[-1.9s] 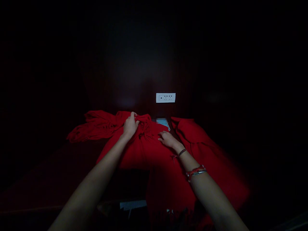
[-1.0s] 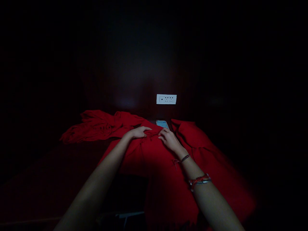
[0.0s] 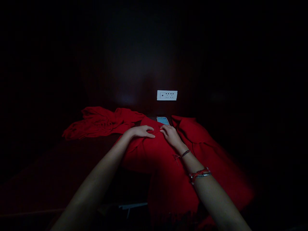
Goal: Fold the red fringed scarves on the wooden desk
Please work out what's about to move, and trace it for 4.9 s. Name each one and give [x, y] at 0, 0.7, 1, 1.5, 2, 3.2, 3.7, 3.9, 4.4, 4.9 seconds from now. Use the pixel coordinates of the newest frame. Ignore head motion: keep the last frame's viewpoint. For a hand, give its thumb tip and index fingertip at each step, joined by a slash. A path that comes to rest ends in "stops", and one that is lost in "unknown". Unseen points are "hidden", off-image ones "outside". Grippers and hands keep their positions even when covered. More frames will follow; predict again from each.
red fringed scarf: [155, 151] [160, 151] [159, 154] [161, 155] [160, 155] [161, 155] [155, 159] [155, 161] [159, 155] [159, 158]
left hand: [155, 136]/[156, 133] [156, 136]/[157, 125] [156, 133]/[158, 125] [158, 146]/[159, 131] [156, 141]/[158, 129] [154, 139]/[154, 137] [134, 143]/[134, 140] [144, 139]/[144, 135] [144, 138]/[144, 140] [154, 145]/[155, 135]
right hand: [160, 130]/[160, 131] [165, 140]/[165, 140] [169, 160]/[165, 155] [167, 142]/[166, 146] [164, 148]/[161, 144] [178, 151]/[179, 153] [204, 162]/[204, 163] [187, 172]/[181, 157] [215, 167]/[206, 161] [180, 165]/[170, 158]

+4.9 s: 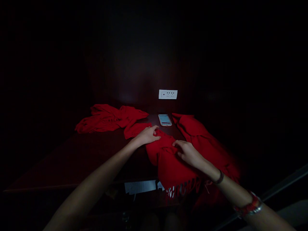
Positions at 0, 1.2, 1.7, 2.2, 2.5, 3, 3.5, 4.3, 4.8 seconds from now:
red fringed scarf: [163, 148] [162, 147] [164, 149] [155, 152] [141, 136] [143, 142] [139, 144] [142, 141] [143, 140]
left hand: [158, 137]/[158, 129] [150, 130]/[150, 127] [152, 127]/[155, 132] [136, 148]/[136, 149] [120, 148]/[125, 139] [135, 138]/[131, 141] [126, 147]/[130, 139] [122, 149]/[130, 138] [136, 148]/[134, 135]
right hand: [180, 152]/[172, 147] [180, 147]/[174, 148] [184, 152]/[176, 147] [177, 158]/[167, 147] [161, 122]/[153, 118] [171, 136]/[167, 131] [178, 143]/[173, 139] [157, 135]/[160, 128] [155, 134]/[159, 124]

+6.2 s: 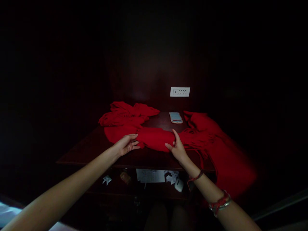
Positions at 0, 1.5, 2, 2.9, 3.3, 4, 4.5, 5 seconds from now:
red fringed scarf: [154, 139] [154, 142] [152, 138] [148, 133] [146, 131] [149, 136] [149, 139] [151, 141]
left hand: [139, 137]/[138, 135] [138, 139]/[138, 138] [143, 140]/[142, 137] [140, 134]/[141, 134] [144, 137]/[143, 134] [144, 138]/[143, 138] [138, 137]/[135, 140] [133, 137]/[131, 139]
right hand: [166, 143]/[173, 130] [169, 148]/[169, 133] [157, 145]/[156, 134] [151, 142]/[147, 134] [149, 130]/[147, 132] [150, 138]/[147, 138] [162, 137]/[161, 130] [179, 142]/[178, 141]

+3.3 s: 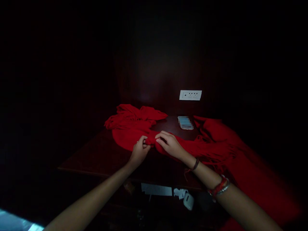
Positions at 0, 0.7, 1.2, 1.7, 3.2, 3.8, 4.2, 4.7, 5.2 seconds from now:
red fringed scarf: [154, 139] [157, 145] [156, 148] [158, 152] [156, 145] [157, 148] [161, 150] [162, 148] [164, 152]
left hand: [151, 145]/[149, 142] [151, 147]/[149, 147] [144, 145]/[141, 149] [139, 146]/[136, 148] [144, 153]/[153, 145] [155, 142]/[156, 135] [151, 143]/[145, 143] [145, 144]/[142, 142] [136, 145]/[138, 138]
right hand: [157, 139]/[155, 141] [158, 148]/[154, 147] [171, 146]/[169, 138] [191, 154]/[190, 153] [161, 156]/[150, 148] [162, 162]/[155, 154] [194, 152]/[190, 144] [197, 157]/[193, 147] [200, 144]/[196, 146]

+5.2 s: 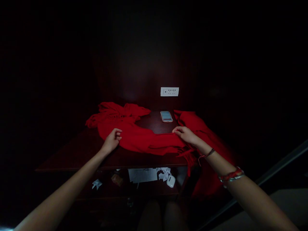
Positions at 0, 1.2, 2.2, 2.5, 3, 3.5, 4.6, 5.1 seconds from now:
red fringed scarf: [147, 141] [141, 140] [160, 149] [160, 146] [158, 145] [159, 144] [159, 141] [159, 144]
left hand: [120, 138]/[122, 132] [129, 132]/[124, 127] [152, 131]/[157, 129] [146, 121]/[147, 122] [146, 124]/[145, 124] [145, 121]/[144, 123] [149, 123]/[148, 118] [152, 149]/[150, 144]
right hand: [175, 131]/[172, 133] [157, 137]/[158, 129] [162, 141]/[167, 131] [163, 133]/[168, 122] [162, 126]/[169, 116] [164, 124]/[166, 118] [168, 120]/[169, 117] [166, 146]/[170, 146]

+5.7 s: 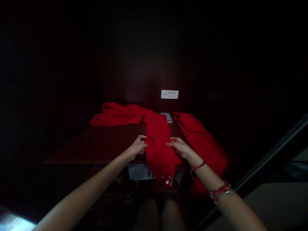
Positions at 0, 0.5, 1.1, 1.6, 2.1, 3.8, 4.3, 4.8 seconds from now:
left hand: [147, 144]/[147, 138] [148, 136]/[146, 133] [149, 134]/[147, 132] [155, 143]/[153, 133] [150, 122]/[150, 122] [154, 125]/[153, 123] [154, 126]/[150, 124] [155, 124]/[152, 122]
right hand: [167, 144]/[168, 141] [166, 137]/[167, 138] [169, 137]/[169, 133] [168, 134]/[167, 129] [157, 138]/[154, 137] [164, 121]/[165, 119] [155, 126]/[159, 124] [154, 122]/[155, 118]

